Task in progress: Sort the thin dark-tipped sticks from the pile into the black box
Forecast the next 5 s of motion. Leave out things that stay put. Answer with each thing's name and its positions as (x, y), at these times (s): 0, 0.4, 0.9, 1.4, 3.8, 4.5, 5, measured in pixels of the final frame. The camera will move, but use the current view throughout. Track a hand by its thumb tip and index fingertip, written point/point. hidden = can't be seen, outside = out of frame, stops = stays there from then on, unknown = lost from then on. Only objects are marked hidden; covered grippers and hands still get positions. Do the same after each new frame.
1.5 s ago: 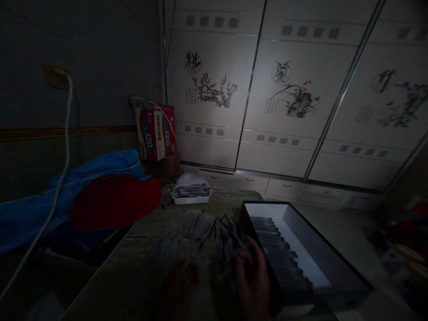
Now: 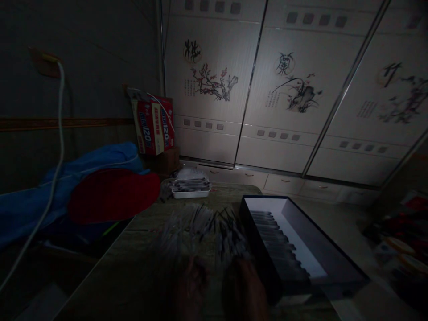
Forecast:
right hand: (236, 276)/(230, 264) (242, 265)/(232, 256) (236, 260)/(228, 248) (218, 266)/(217, 265) (221, 277)/(220, 265) (219, 273)/(216, 268) (222, 267)/(213, 272)

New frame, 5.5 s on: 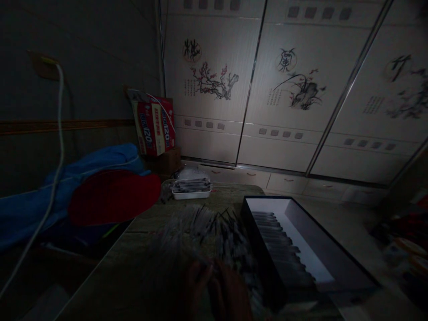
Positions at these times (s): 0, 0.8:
right hand: (215, 282)/(215, 262) (249, 257)/(246, 252)

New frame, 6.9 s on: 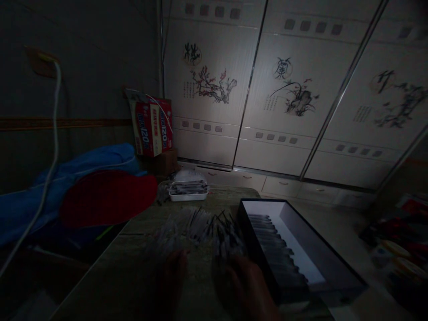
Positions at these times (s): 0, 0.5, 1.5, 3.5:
left hand: (184, 252)/(188, 254) (195, 257)/(198, 260) (197, 252)/(195, 261) (186, 247)/(183, 249)
right hand: (230, 267)/(224, 270) (219, 275)/(212, 277) (224, 257)/(222, 250) unknown

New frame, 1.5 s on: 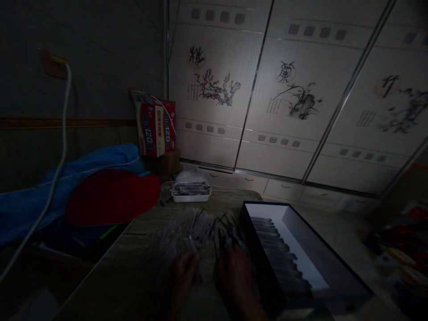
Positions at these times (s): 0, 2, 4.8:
left hand: (201, 254)/(198, 263) (189, 248)/(187, 250) (193, 252)/(194, 252)

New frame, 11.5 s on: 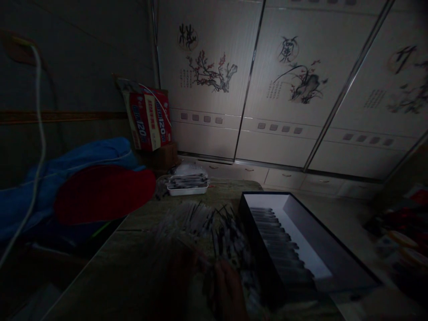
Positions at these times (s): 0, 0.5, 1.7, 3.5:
left hand: (197, 245)/(199, 253) (187, 247)/(192, 256) (197, 252)/(202, 244) (191, 240)/(194, 242)
right hand: (217, 278)/(212, 269) (239, 255)/(235, 252) (231, 263)/(229, 255) (204, 280)/(203, 281)

